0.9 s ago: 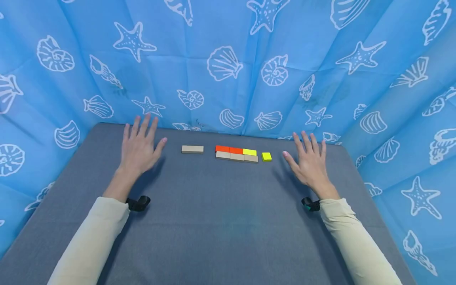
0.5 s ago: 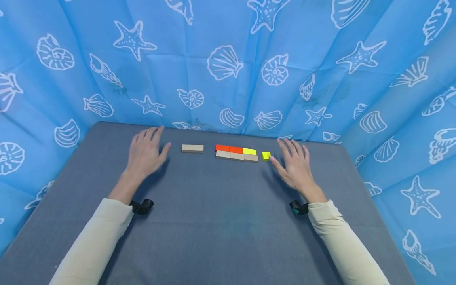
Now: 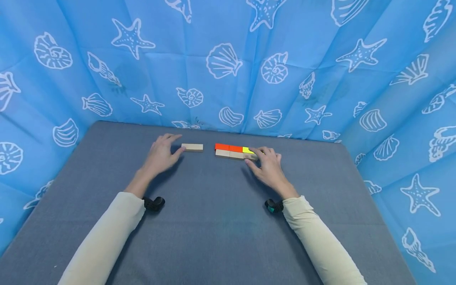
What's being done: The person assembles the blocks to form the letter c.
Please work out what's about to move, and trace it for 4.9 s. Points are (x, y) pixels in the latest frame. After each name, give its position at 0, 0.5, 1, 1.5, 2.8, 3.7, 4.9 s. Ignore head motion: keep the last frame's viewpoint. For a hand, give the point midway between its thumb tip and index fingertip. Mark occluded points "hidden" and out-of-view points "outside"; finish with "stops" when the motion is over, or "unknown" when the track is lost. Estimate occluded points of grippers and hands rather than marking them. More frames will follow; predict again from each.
long plain wooden block: (192, 147) (193, 147) (192, 152) (190, 160) (189, 173) stops
short plain wooden block: (222, 154) (222, 154) (222, 154) (220, 163) (211, 163) (205, 161) (201, 161)
left hand: (187, 142) (198, 145) (198, 151) (196, 162) (197, 169) (196, 172) (196, 173)
right hand: (251, 155) (234, 155) (227, 157) (225, 164) (216, 164) (209, 162) (205, 161)

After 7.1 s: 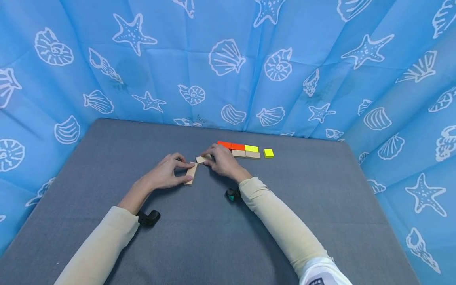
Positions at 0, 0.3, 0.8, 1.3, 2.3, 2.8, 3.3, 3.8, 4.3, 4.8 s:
short plain wooden block: (239, 154) (239, 154) (238, 153) (238, 153) (220, 157) stops
short plain wooden block: (253, 155) (253, 155) (253, 155) (253, 155) (253, 155) (253, 155) (253, 155) (252, 155) (252, 155) (245, 160)
right hand: (206, 159) (206, 159) (223, 155) (241, 155) (225, 157) (222, 156) (222, 157) (237, 155) (253, 157) (245, 161)

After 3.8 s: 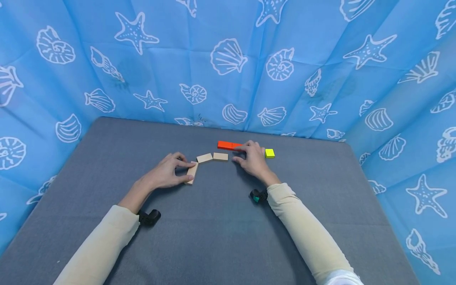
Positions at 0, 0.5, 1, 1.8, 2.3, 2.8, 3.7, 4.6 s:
short plain wooden block: (254, 155) (253, 155) (246, 160) (236, 161) stops
right hand: (238, 154) (254, 157) (246, 160) (237, 160) (236, 161) (236, 161) (233, 146) (227, 145)

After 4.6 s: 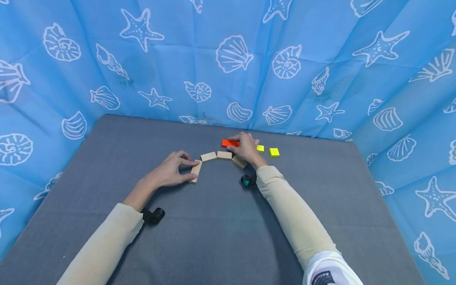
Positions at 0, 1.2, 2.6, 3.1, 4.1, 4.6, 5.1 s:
orange-red block: (228, 143) (219, 179) (200, 193) (198, 192) stops
right hand: (231, 144) (222, 179) (206, 195) (202, 194) (200, 195) (199, 196) (216, 178)

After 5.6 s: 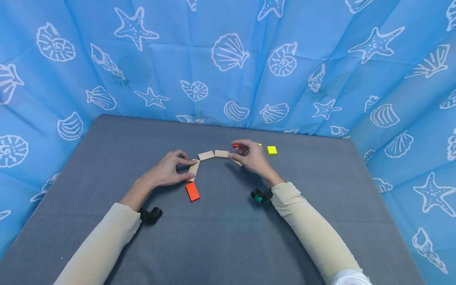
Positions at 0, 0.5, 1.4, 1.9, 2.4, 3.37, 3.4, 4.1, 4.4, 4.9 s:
orange-red block: (236, 146) (236, 146) (240, 141) (231, 159) (219, 186) (211, 203) (210, 203) (207, 206) stops
right hand: (235, 150) (247, 138) (245, 141) (235, 159) (220, 187) (215, 205) (214, 206) stops

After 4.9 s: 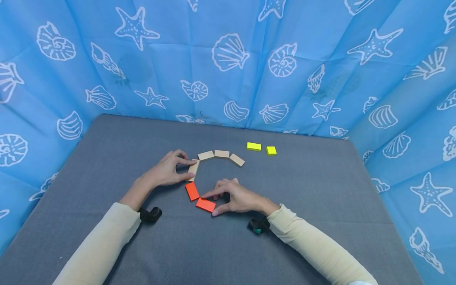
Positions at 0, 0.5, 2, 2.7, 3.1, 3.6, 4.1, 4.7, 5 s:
rectangular yellow block: (254, 146) (254, 146) (253, 146) (234, 177) (228, 194) (227, 203) (225, 208) stops
right hand: (211, 206) (225, 186) (257, 146) (237, 178) (230, 196) (230, 206) (228, 212) stops

